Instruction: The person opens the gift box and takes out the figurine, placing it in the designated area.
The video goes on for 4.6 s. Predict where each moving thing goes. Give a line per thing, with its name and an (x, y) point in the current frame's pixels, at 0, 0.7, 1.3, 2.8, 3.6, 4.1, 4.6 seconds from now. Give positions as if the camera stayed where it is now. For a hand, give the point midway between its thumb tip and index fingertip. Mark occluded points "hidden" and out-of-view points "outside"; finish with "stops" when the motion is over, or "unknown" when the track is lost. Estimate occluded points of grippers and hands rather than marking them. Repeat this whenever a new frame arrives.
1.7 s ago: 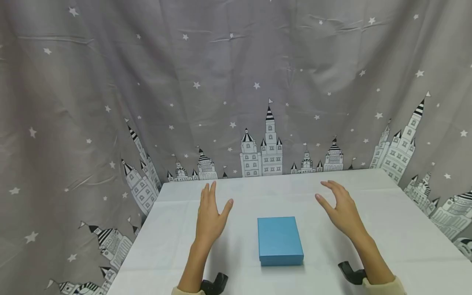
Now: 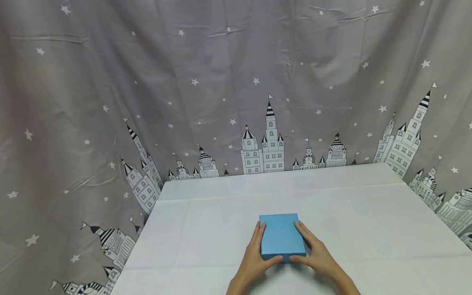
blue gift box lid: (282, 235) (281, 228) (278, 220) (256, 214) (245, 212) (235, 219) (229, 231)
right hand: (283, 238) (283, 230) (281, 217) (264, 212) (253, 212) (240, 220) (234, 232)

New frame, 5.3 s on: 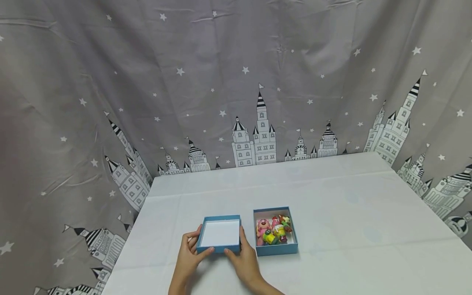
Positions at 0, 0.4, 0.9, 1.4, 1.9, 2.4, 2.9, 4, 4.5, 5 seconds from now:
left hand: (199, 239) (201, 242) (201, 245) (196, 243) (189, 219) (244, 218) (257, 228) unknown
right hand: (225, 235) (225, 239) (226, 242) (227, 241) (234, 230) (287, 212) (283, 216) (285, 207) (268, 222) (263, 231)

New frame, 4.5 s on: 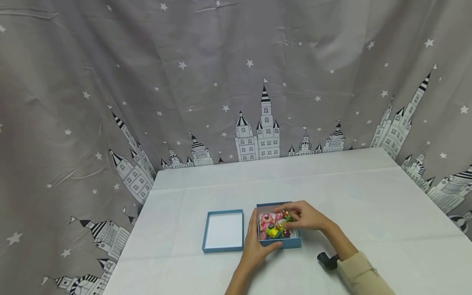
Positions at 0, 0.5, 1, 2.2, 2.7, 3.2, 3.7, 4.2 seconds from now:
yellow minion figurine: (274, 232) (274, 232) (274, 232) (273, 233) (274, 231) (274, 227) (288, 207) (313, 198)
right hand: (270, 218) (265, 226) (265, 230) (265, 230) (265, 229) (265, 226) (279, 207) (304, 199)

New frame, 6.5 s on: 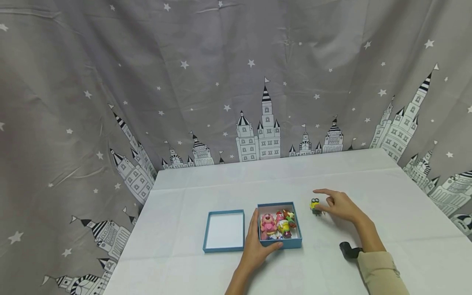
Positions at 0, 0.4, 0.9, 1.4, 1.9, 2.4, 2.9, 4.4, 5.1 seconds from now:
right hand: (305, 199) (297, 197) (283, 210) (279, 214) stops

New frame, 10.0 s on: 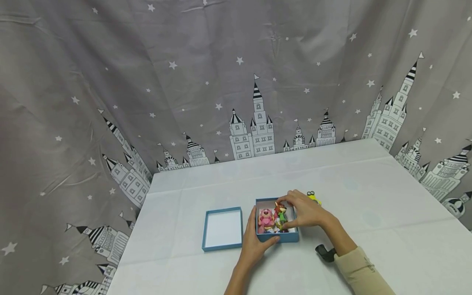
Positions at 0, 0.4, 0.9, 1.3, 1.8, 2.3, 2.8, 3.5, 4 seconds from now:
orange fox figurine in green shirt: (282, 214) (280, 213) (281, 212) (281, 212) (305, 194) (331, 192) (328, 195) (326, 195) hidden
right hand: (270, 215) (268, 215) (269, 213) (269, 212) (292, 196) (319, 194) (317, 196) (312, 192) (288, 196)

